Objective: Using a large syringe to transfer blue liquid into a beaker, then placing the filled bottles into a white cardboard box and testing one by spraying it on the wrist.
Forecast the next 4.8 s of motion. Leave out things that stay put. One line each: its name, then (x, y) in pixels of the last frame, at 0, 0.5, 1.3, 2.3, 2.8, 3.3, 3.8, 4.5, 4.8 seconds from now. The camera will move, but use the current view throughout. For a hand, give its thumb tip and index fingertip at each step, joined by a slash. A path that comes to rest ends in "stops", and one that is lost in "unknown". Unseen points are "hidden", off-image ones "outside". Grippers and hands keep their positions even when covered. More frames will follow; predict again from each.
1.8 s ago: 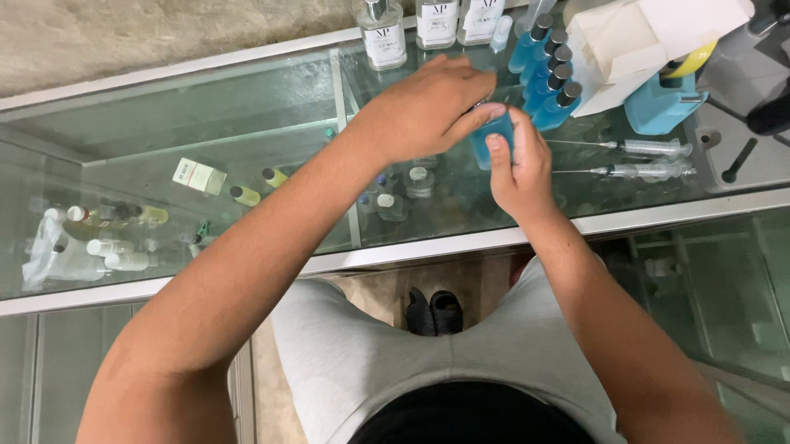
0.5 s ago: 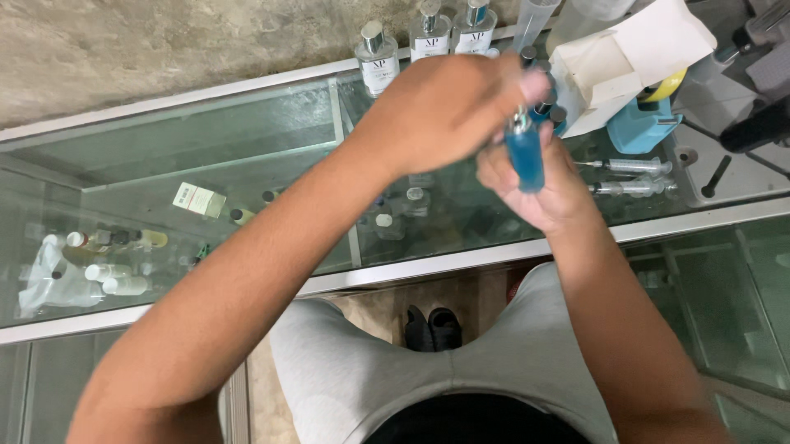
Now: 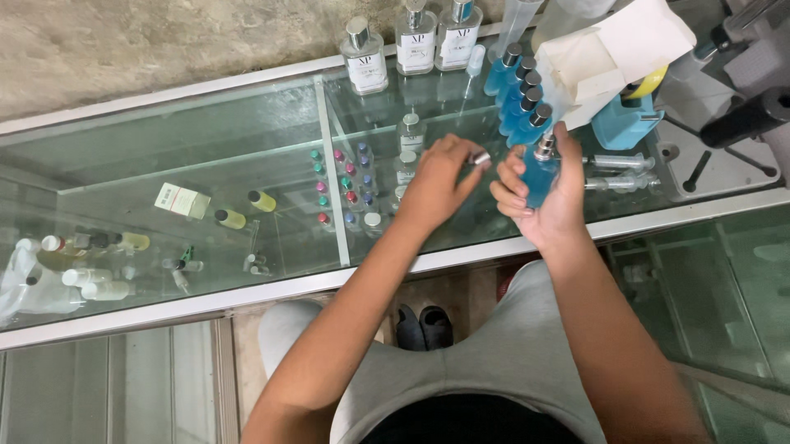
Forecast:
blue perfume bottle: (538, 173) (478, 160) (470, 169) (470, 164) (462, 168) stops
dark metallic bottle cap: (479, 159) (382, 117) (351, 72) (381, 70) (446, 124) (461, 119) (468, 124) (467, 144) (467, 145)
left hand: (479, 167)/(479, 151) (369, 109)/(391, 109) (320, 80)/(354, 64) (371, 73)/(393, 70) (449, 141)/(461, 119) (474, 129)/(476, 110) (465, 137)/(461, 123) (464, 152)/(479, 136) (465, 171)/(468, 140)
right hand: (565, 123)/(520, 170) (504, 114)/(464, 152) (482, 132)/(460, 169) (487, 122)/(458, 164) (482, 128)/(452, 167) (478, 127)/(451, 164) (478, 128)/(457, 154) (479, 144)/(459, 160) (472, 155)/(455, 160)

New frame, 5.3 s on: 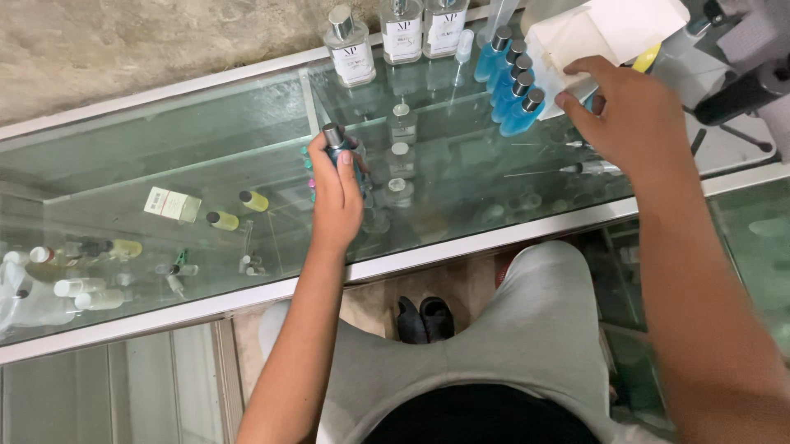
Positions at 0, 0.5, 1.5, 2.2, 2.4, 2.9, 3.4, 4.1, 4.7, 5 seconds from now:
blue perfume bottle: (342, 158) (348, 160) (409, 143) (413, 108) (419, 106) (412, 113) (400, 117) (402, 109) stops
dark metallic bottle cap: (333, 134) (343, 137) (417, 122) (419, 94) (422, 92) (415, 100) (401, 103) (398, 94) stops
white cardboard box: (573, 59) (594, 51) (408, 94) (416, 122) (418, 120) (413, 119) (404, 117) (413, 106) stops
blue perfume bottle: (520, 116) (520, 116) (520, 116) (520, 116) (520, 116) (520, 116) (520, 116) (518, 142) (516, 165) (456, 177)
dark metallic bottle cap: (533, 97) (533, 97) (533, 97) (533, 97) (533, 97) (533, 97) (533, 97) (533, 97) (544, 134) (440, 153)
left hand: (343, 154)/(346, 138) (349, 155)/(349, 136) (426, 150)/(391, 88) (414, 152)/(392, 103) (414, 150)/(402, 93) (414, 156)/(395, 104) (409, 150)/(377, 108) (419, 150)/(384, 92) (440, 141)/(436, 134) (459, 142)/(421, 167)
right hand: (565, 99)/(572, 74) (612, 81)/(623, 69) (415, 162)/(411, 118) (427, 113)/(422, 92) (434, 109)/(428, 94) (423, 118)/(419, 102) (411, 121)/(407, 95) (535, 108)/(580, 74) (518, 159)/(495, 149) (440, 186)/(442, 161)

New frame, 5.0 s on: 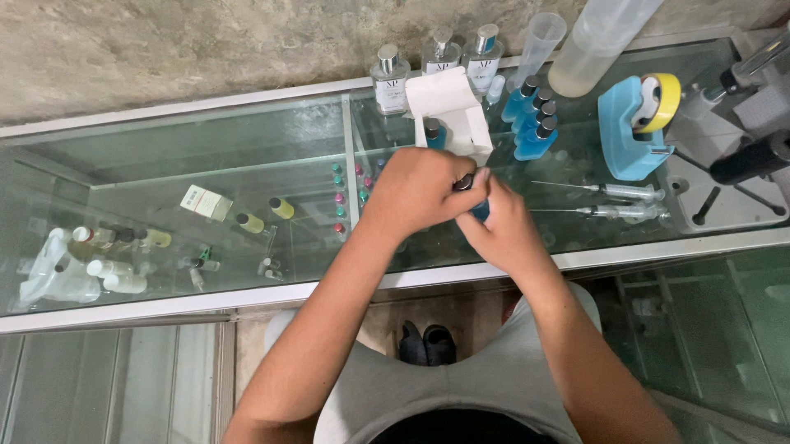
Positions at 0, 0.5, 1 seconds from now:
blue perfume bottle: (476, 206) (508, 194) (496, 201)
dark metallic bottle cap: (464, 183) (287, 103) (344, 104)
left hand: (484, 173)/(446, 192) (269, 86)/(299, 126) (337, 93)/(354, 115)
right hand: (460, 213)/(464, 191) (527, 162)/(493, 194) (514, 164)/(490, 214)

